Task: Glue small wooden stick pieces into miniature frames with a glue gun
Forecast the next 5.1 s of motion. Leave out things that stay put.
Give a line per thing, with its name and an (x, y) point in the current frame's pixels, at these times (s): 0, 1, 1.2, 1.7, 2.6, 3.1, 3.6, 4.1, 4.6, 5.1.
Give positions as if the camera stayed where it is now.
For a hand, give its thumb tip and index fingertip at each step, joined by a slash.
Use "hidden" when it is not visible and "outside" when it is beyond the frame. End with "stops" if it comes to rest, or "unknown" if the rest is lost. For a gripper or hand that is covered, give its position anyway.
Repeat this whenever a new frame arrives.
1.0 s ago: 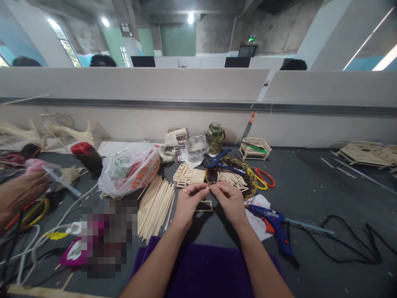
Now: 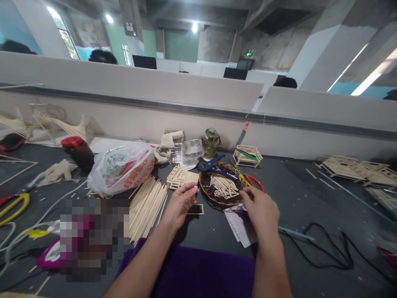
blue hot glue gun: (261, 224) (261, 223) (270, 219) (241, 197) (228, 202) stops
right hand: (246, 192)/(246, 195) (260, 232)/(271, 242) (271, 233)/(281, 240) (228, 209)/(228, 204) (222, 210)/(221, 213) stops

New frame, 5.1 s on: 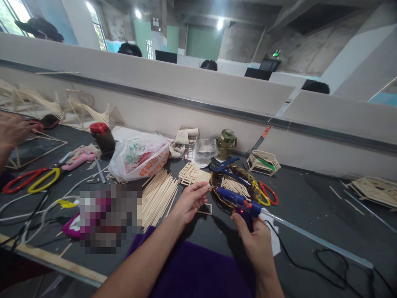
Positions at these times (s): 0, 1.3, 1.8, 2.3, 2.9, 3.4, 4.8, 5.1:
right hand: (236, 213)/(234, 216) (240, 215)/(238, 215) (239, 215)/(238, 216) (239, 216)/(238, 215) (240, 216)/(238, 216) (239, 215)/(237, 216) (235, 193)/(234, 195) (231, 190)/(231, 193)

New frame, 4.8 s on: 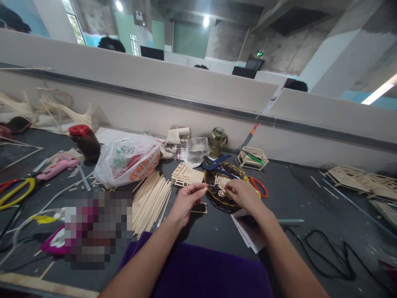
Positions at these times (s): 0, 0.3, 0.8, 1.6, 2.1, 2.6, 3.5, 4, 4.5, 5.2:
right hand: (229, 190)/(228, 192) (224, 188)/(224, 191) (223, 189)/(224, 190) (216, 194)/(213, 193) (214, 194)/(210, 194) (216, 194)/(211, 194) (216, 195)/(211, 194) (225, 190)/(225, 192) (221, 187)/(222, 190) (215, 188)/(217, 191)

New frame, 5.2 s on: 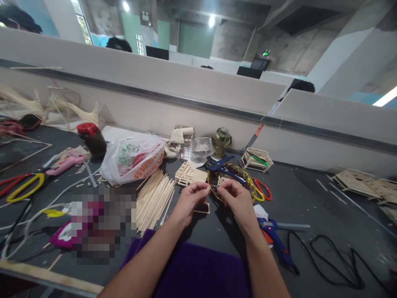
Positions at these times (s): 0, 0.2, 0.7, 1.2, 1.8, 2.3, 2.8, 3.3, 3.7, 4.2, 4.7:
right hand: (219, 188)/(220, 191) (220, 189)/(219, 190) (217, 191)/(216, 191) (216, 191)/(217, 192) (215, 192)/(214, 192) (216, 192)/(214, 192) (216, 192)/(213, 193) (216, 192)/(214, 193) (217, 193)/(214, 194) (268, 209)/(266, 211) (271, 234)/(269, 238)

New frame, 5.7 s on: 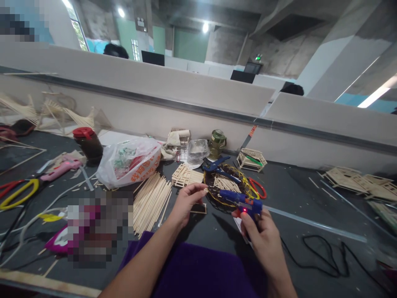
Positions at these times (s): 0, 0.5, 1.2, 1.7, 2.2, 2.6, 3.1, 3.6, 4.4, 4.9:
blue hot glue gun: (247, 204) (240, 203) (240, 204) (241, 204) (242, 205) (258, 208) (265, 221) (266, 223) stops
right hand: (243, 214)/(243, 208) (240, 214)/(235, 213) (240, 213)/(236, 216) (241, 214)/(237, 216) (241, 215)/(237, 216) (259, 218)/(255, 220) (267, 225)/(268, 238) (226, 192)/(223, 193) (217, 190)/(216, 193) (214, 194)/(211, 196)

